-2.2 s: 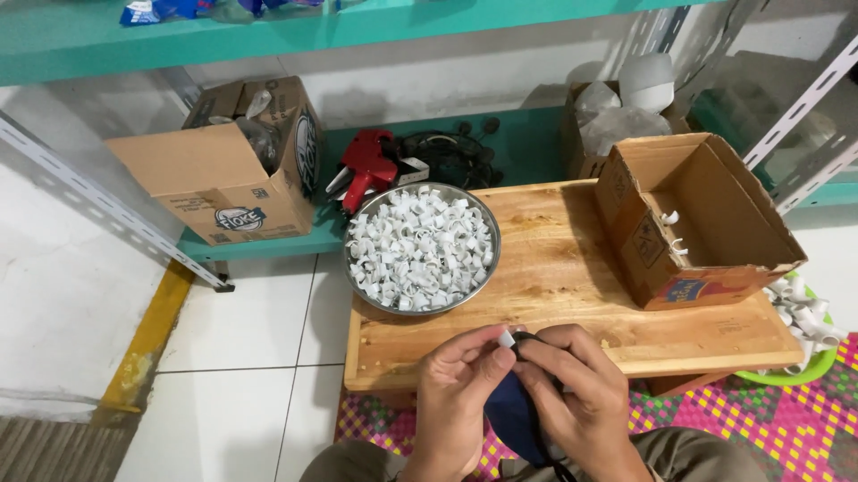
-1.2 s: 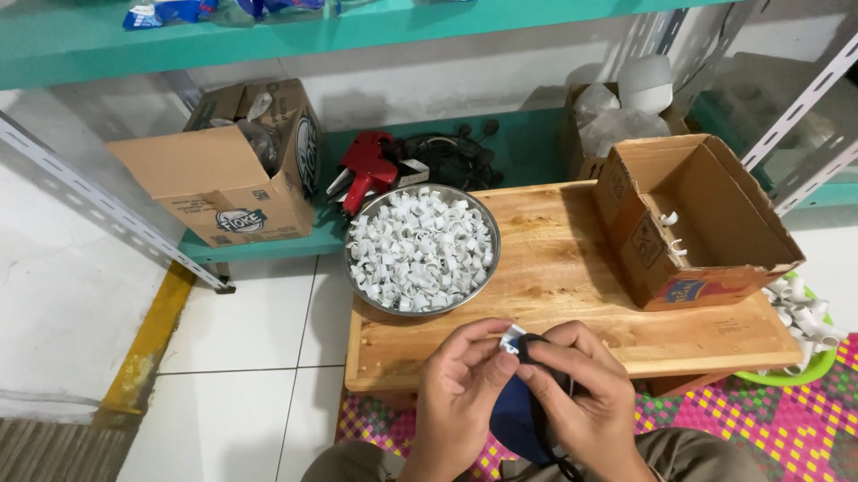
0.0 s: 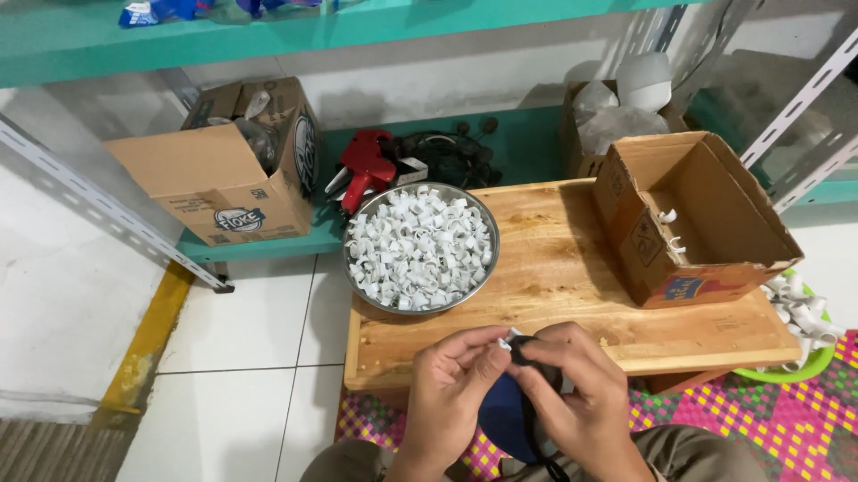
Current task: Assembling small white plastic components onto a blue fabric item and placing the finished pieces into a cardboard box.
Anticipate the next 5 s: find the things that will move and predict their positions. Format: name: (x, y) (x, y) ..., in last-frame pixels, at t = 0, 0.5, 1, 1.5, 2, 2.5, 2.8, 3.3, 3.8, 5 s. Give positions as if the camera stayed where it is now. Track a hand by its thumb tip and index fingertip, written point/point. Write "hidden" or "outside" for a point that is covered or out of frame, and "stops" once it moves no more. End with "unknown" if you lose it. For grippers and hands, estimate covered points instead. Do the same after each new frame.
blue and grey cloth: (509, 412) (516, 405) (519, 413) (549, 405) (633, 371) (653, 357) (641, 355) (550, 371) (529, 380) (512, 403)
small white plastic clip: (509, 339) (510, 340) (520, 347) (547, 316) (679, 241) hidden hidden hidden hidden hidden
left hand: (505, 360)/(512, 334) (504, 353)/(512, 334) (519, 367)/(522, 353) (547, 337)/(549, 310) (671, 251)/(674, 236) (696, 234)/(704, 220) (664, 257)/(676, 238) (459, 286)/(463, 276) (458, 284)/(459, 282) (491, 361)/(498, 330)
right hand: (516, 372)/(524, 354) (529, 362)/(536, 340) (533, 363)/(531, 339) (568, 349)/(566, 334) (694, 261)/(693, 249) (712, 250)/(720, 239) (679, 263)/(687, 250) (534, 294)/(534, 279) (502, 310)/(502, 295) (509, 369)/(516, 340)

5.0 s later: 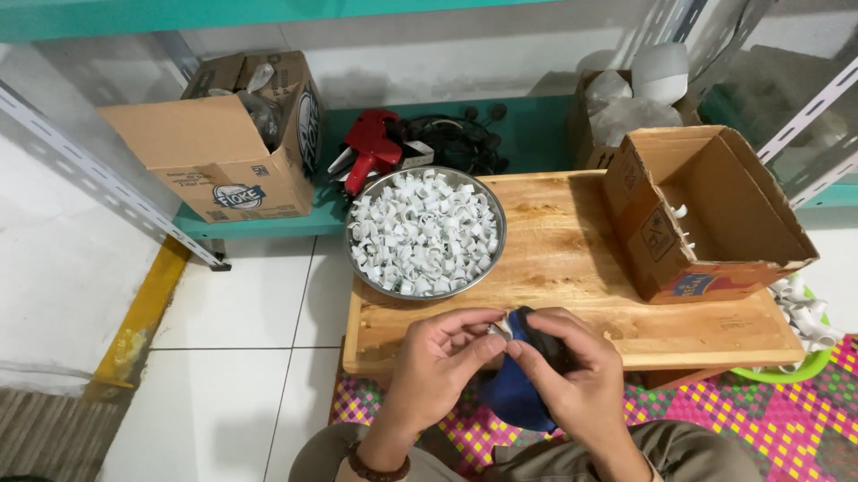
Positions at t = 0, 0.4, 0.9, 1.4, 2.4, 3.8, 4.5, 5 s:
blue and grey cloth: (516, 388) (514, 392) (518, 396) (517, 397) (517, 398) (530, 406) stops
small white plastic clip: (500, 329) (493, 342) (494, 349) (498, 355) (504, 340) (521, 352) (532, 349) (527, 349)
left hand: (498, 346)/(505, 316) (503, 359)/(510, 341) (506, 366)/(514, 352) (507, 372)/(511, 346) (500, 349)/(508, 332) (522, 365)/(520, 344) (526, 361)/(531, 346) (529, 364)/(533, 347)
right hand: (515, 355)/(523, 326) (526, 371)/(516, 349) (533, 378)/(518, 355) (539, 383)/(522, 357) (534, 378)/(526, 362) (534, 375)/(547, 354) (548, 363)/(559, 351) (535, 378)/(544, 355)

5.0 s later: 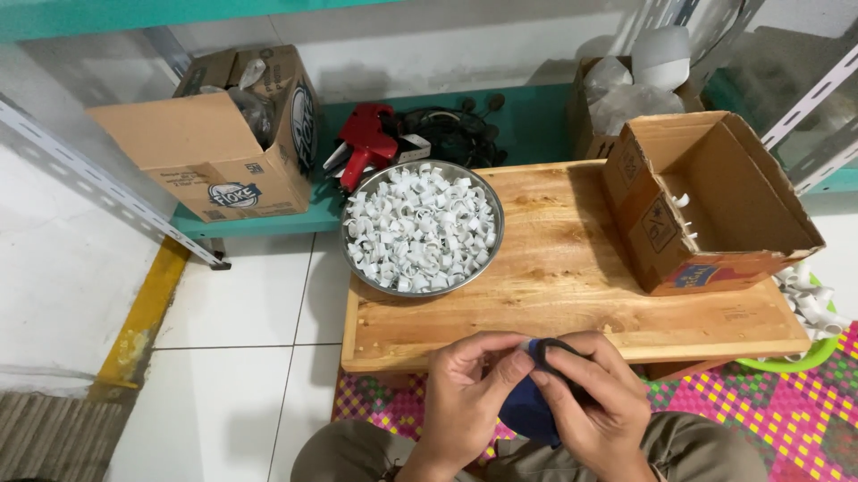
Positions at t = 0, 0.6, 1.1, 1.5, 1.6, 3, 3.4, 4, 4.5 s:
left hand: (528, 363)/(532, 345) (515, 359)/(519, 341) (506, 351)/(517, 332) (511, 356)/(519, 335) (525, 366)/(530, 349) (525, 372)/(538, 353) (522, 367)/(532, 348) (518, 360)/(523, 339) (518, 360)/(523, 340)
right hand: (534, 376)/(544, 353) (535, 384)/(544, 357) (540, 385)/(545, 360) (555, 389)/(557, 358) (558, 382)/(556, 348) (554, 374)/(563, 351) (555, 372)/(562, 351) (543, 377)/(543, 348) (540, 379)/(532, 346)

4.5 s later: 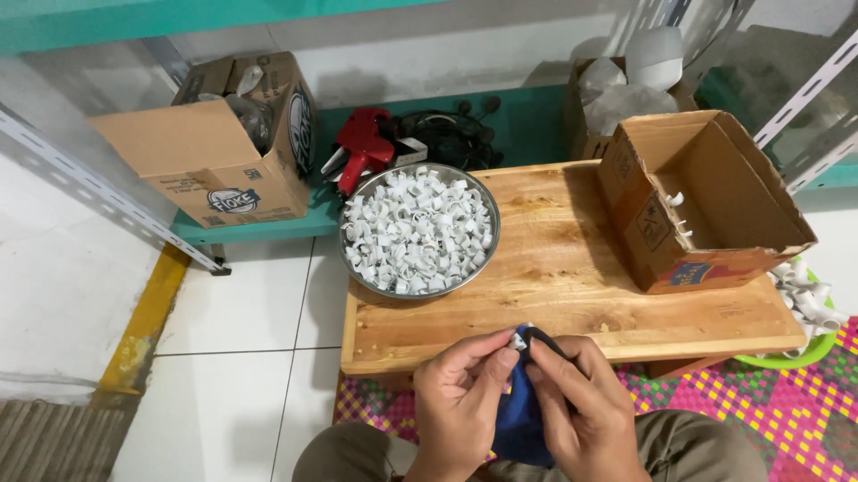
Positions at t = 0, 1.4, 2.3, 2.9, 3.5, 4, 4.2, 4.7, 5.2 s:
blue and grey cloth: (520, 412) (526, 421) (518, 423) (519, 421) (532, 406) (603, 375) (637, 355) (670, 333) (662, 338)
small white plastic clip: (517, 341) (514, 341) (517, 341) (523, 344) (522, 332) (621, 286) (678, 238) hidden hidden
left hand: (512, 360)/(517, 340) (497, 341)/(507, 328) (526, 368)/(522, 337) (534, 374)/(529, 344) (528, 351)/(523, 318) (614, 302)/(614, 281) (673, 256)/(670, 235) (716, 220)/(707, 198) (709, 241)/(712, 226)
right hand: (535, 379)/(526, 346) (550, 376)/(546, 347) (525, 386)/(517, 370) (531, 391)/(517, 363) (564, 358)/(553, 345) (640, 312)/(648, 292) (688, 271)/(700, 253) (725, 226)/(743, 214) (712, 241)/(725, 222)

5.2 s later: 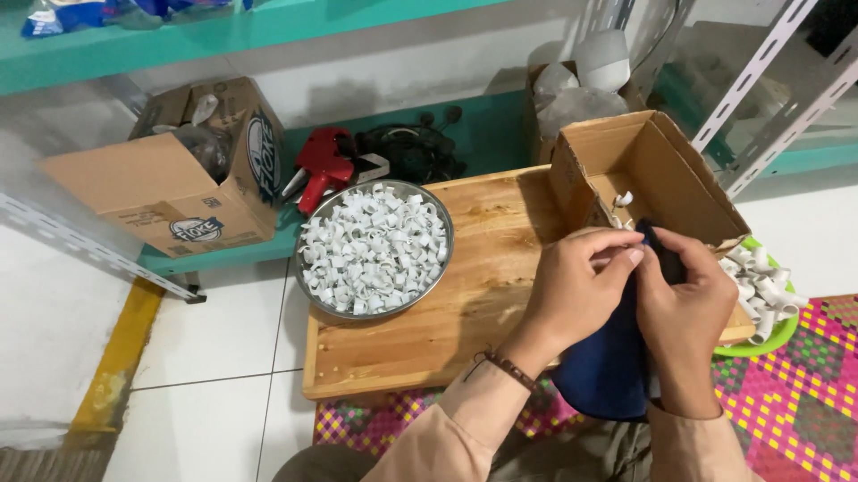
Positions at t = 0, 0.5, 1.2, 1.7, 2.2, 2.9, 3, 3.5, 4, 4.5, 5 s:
blue and grey cloth: (606, 351) (500, 376) (463, 386) (464, 385) (439, 391) (447, 406) (447, 411) (450, 415) stops
small white plastic clip: hidden hidden hidden (382, 281) (417, 305) (427, 334) (436, 339) (436, 359) (435, 361) (426, 358) (427, 365)
left hand: (634, 257)/(638, 241) (451, 297)/(457, 289) (384, 294)/(391, 287) (386, 282)/(387, 274) (405, 312)/(417, 296) (422, 355)/(426, 322) (430, 361)/(435, 329) (435, 381)/(438, 348) (433, 384)/(438, 348) (430, 378)/(432, 349) (429, 379)/(433, 359)
right hand: (646, 253)/(657, 234) (473, 302)/(477, 283) (419, 308)/(421, 291) (420, 308)/(422, 291) (435, 326)/(439, 305) (456, 361)/(456, 337) (457, 364)/(456, 343) (460, 368)/(458, 354) (462, 372)/(457, 357) (455, 381)/(454, 364) (449, 380)/(452, 363)

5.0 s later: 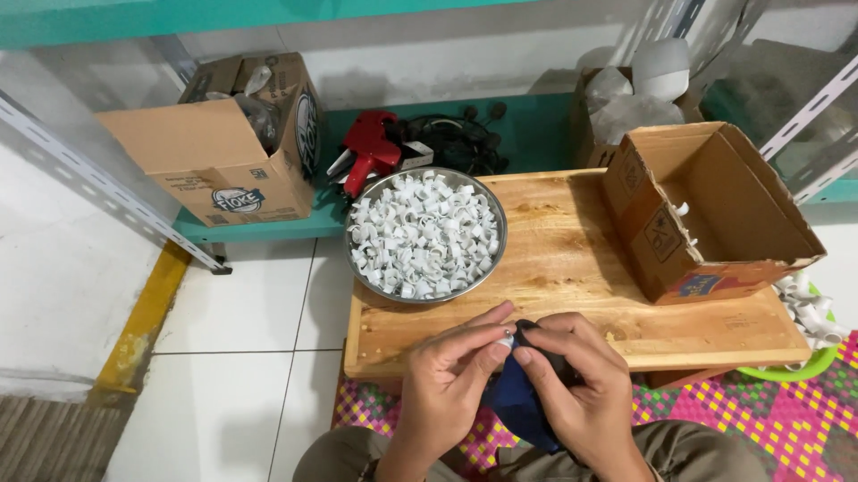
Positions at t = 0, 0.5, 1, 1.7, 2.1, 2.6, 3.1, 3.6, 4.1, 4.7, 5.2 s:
blue and grey cloth: (519, 398) (516, 401) (516, 401) (518, 402) (519, 404) (521, 400) (523, 402) (522, 405) (525, 414) stops
small white plastic clip: (505, 340) (509, 342) (506, 341) (507, 350) (506, 353) (511, 351) (507, 350) (511, 351) (512, 355) (508, 354) (508, 360)
left hand: (507, 354)/(510, 335) (507, 356)/(514, 337) (506, 351)/(513, 322) (503, 356)/(511, 331) (498, 358)/(503, 314) (507, 364)/(506, 339) (504, 370)/(505, 352) (502, 368)/(505, 349) (517, 378)/(514, 349) (505, 370)/(506, 348) (504, 369)/(508, 355)
right hand: (520, 359)/(524, 342) (521, 359)/(526, 346) (524, 368)/(532, 349) (528, 361)/(529, 346) (525, 366)/(524, 347) (524, 361)/(529, 341) (533, 369)/(529, 348) (533, 366)/(537, 350) (530, 373)/(542, 354) (534, 377)/(535, 359) (534, 378)/(530, 359)

